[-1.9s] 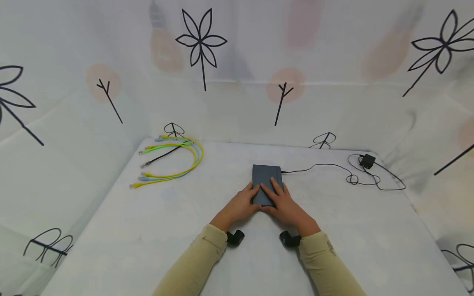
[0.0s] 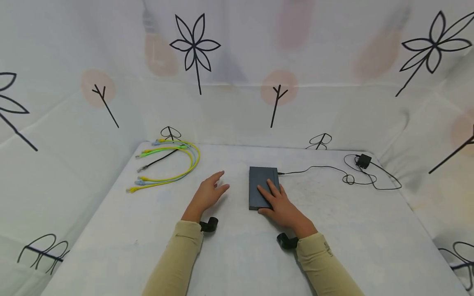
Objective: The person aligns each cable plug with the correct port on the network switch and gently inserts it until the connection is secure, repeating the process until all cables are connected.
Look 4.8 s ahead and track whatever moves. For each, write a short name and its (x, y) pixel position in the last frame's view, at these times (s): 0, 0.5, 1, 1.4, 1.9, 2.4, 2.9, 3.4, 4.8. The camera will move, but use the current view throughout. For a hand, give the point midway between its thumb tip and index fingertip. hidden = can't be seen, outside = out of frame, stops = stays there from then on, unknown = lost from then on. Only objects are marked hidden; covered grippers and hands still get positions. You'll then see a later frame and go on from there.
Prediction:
yellow ethernet cable: (198, 160) (198, 160) (198, 160) (198, 161) (198, 160) (196, 156) (199, 150) (195, 145) (189, 134)
left hand: (233, 178) (214, 172) (202, 169) (193, 170) (191, 174) (190, 167) (191, 159) (190, 151) (204, 162)

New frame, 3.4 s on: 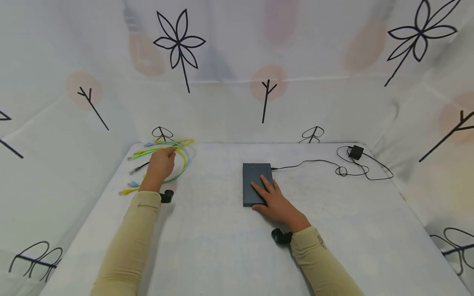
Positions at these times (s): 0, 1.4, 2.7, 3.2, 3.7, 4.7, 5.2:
yellow ethernet cable: (186, 144) (178, 133) (150, 166) (147, 182) (149, 188) (153, 190) (157, 193)
left hand: (181, 151) (194, 161) (191, 161) (198, 162) (206, 174) (230, 193) (234, 200)

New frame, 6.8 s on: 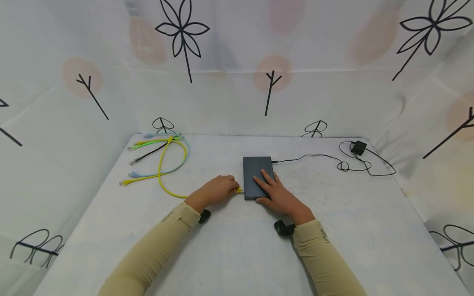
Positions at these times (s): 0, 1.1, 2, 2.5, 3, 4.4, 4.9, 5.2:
yellow ethernet cable: (161, 184) (161, 184) (162, 184) (162, 183) (162, 184) (180, 190) (178, 205) (179, 205)
left hand: (244, 192) (245, 192) (246, 192) (245, 191) (238, 191) (178, 187) (170, 182) (171, 176)

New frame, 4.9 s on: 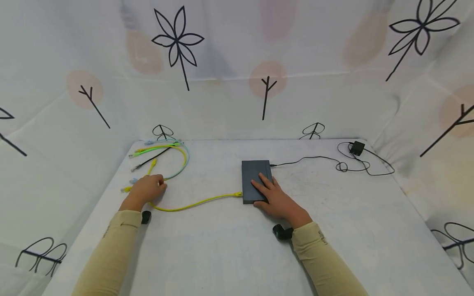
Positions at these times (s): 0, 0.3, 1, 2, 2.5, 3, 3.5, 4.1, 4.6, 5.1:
light blue ethernet cable: (186, 164) (186, 164) (186, 165) (183, 133) (163, 151) (161, 130) (178, 180) (154, 178) stops
left hand: (170, 187) (171, 181) (173, 178) (176, 163) (170, 149) (176, 151) (183, 159) (197, 163) (202, 160) (202, 161)

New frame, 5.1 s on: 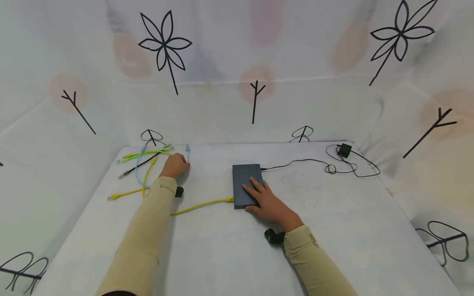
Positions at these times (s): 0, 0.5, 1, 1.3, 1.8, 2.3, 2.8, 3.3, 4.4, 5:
light blue ethernet cable: (142, 185) (143, 186) (143, 188) (142, 189) (143, 190) (141, 190) (139, 190) (129, 186) (148, 218) (155, 218)
left hand: (192, 166) (191, 165) (194, 163) (194, 156) (196, 156) (195, 150) (197, 153) (205, 162) (218, 185) (223, 192)

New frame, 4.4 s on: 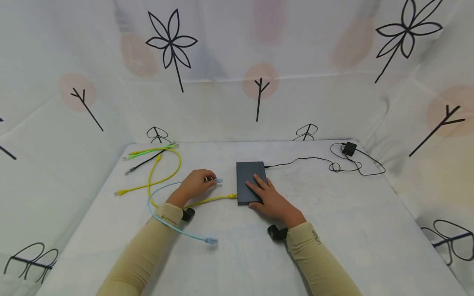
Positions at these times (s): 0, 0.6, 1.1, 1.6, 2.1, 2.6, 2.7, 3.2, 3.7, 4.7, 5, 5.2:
light blue ethernet cable: (153, 214) (160, 213) (163, 214) (166, 216) (168, 217) (168, 217) (168, 217) (169, 218) stops
left hand: (223, 182) (228, 189) (233, 191) stops

